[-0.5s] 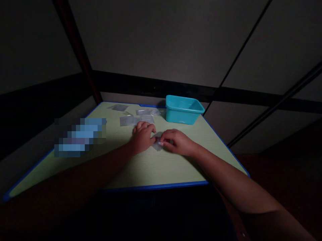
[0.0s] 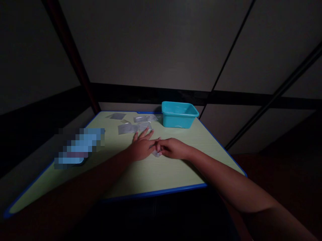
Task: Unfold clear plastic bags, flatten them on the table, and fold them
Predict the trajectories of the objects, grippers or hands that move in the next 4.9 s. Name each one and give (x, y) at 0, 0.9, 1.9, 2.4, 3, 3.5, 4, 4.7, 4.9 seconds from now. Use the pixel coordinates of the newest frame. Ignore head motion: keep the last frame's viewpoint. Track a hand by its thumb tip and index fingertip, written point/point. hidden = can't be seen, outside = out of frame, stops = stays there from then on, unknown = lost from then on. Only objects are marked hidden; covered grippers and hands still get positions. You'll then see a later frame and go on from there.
right hand: (161, 154)/(159, 152) (153, 162)/(157, 152) (161, 153)/(166, 147) (162, 150)/(161, 147) (163, 151)/(162, 148) (161, 155)/(161, 147) (160, 156)/(161, 147) (161, 155)/(161, 147) (160, 152)/(162, 147)

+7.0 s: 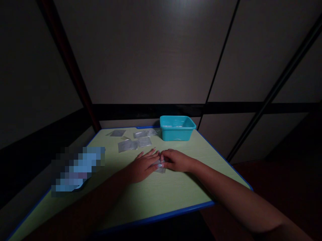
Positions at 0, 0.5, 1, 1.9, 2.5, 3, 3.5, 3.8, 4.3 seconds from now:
left hand: (159, 165)/(164, 156) (158, 165)/(163, 157) (159, 166)/(163, 157) (158, 166)/(163, 156) (157, 166)/(158, 154) (156, 166)/(158, 152) (158, 166)/(158, 151) (159, 171)/(161, 154) (160, 175)/(162, 157)
right hand: (161, 167)/(163, 163) (161, 167)/(163, 163) (163, 166)/(163, 162) (165, 167)/(162, 160) (166, 165)/(163, 155) (163, 174)/(157, 155) (166, 159)/(161, 152) (168, 157)/(163, 151) (170, 155)/(163, 152)

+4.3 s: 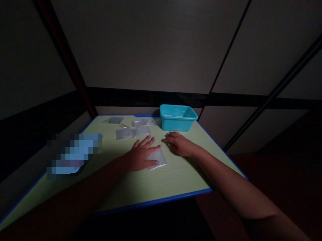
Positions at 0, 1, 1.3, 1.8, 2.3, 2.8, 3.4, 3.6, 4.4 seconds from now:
right hand: (169, 145)/(161, 141) (167, 144)/(163, 145) (167, 145)/(163, 146) (166, 145)/(164, 147) (166, 145)/(166, 147) (166, 144)/(165, 145) stops

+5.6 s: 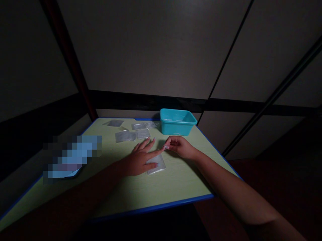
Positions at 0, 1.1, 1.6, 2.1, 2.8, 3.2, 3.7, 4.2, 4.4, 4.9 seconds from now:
right hand: (165, 148)/(167, 147) (164, 192)/(147, 165) (158, 196)/(142, 169) (159, 196)/(142, 169) (165, 153)/(165, 154) (164, 148)/(165, 150) (167, 142)/(164, 141) (164, 144)/(161, 145) (164, 147)/(160, 147) (161, 153)/(156, 158)

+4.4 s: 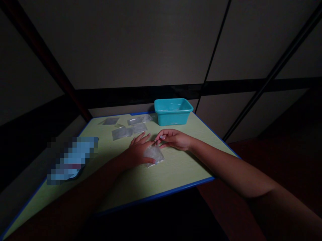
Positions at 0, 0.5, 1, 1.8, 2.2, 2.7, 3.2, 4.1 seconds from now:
clear plastic bag: (154, 155) (154, 156) (154, 157) (150, 141) (151, 139) (151, 138) (152, 139) (154, 143)
left hand: (155, 163)/(155, 141) (156, 161)/(155, 146) (157, 153)/(158, 146) (148, 135)/(145, 135) (151, 134)/(147, 126) (152, 134)/(153, 132) (153, 137)/(155, 135) (157, 141)/(156, 136)
right hand: (161, 138)/(158, 139) (158, 145)/(155, 150) (159, 142)/(156, 150) (156, 143)/(159, 142) (154, 141)/(155, 139) (157, 137)/(160, 134) stops

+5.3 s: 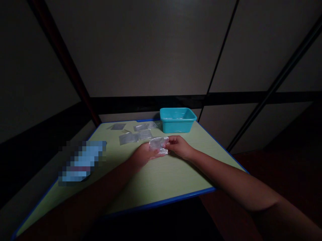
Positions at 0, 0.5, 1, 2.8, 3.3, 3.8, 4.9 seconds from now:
clear plastic bag: (158, 146) (159, 146) (160, 147) (178, 120) (178, 120) hidden (177, 120)
left hand: (163, 150)/(164, 145) (162, 147)/(165, 146) (161, 148)/(164, 149) (160, 146)/(162, 160) (161, 147)/(164, 158) (159, 146)/(164, 158) (157, 143)/(163, 156)
right hand: (162, 147)/(164, 148) (163, 144)/(165, 143) (163, 144)/(168, 144) (177, 121)/(179, 120) (178, 122)/(179, 119) unknown

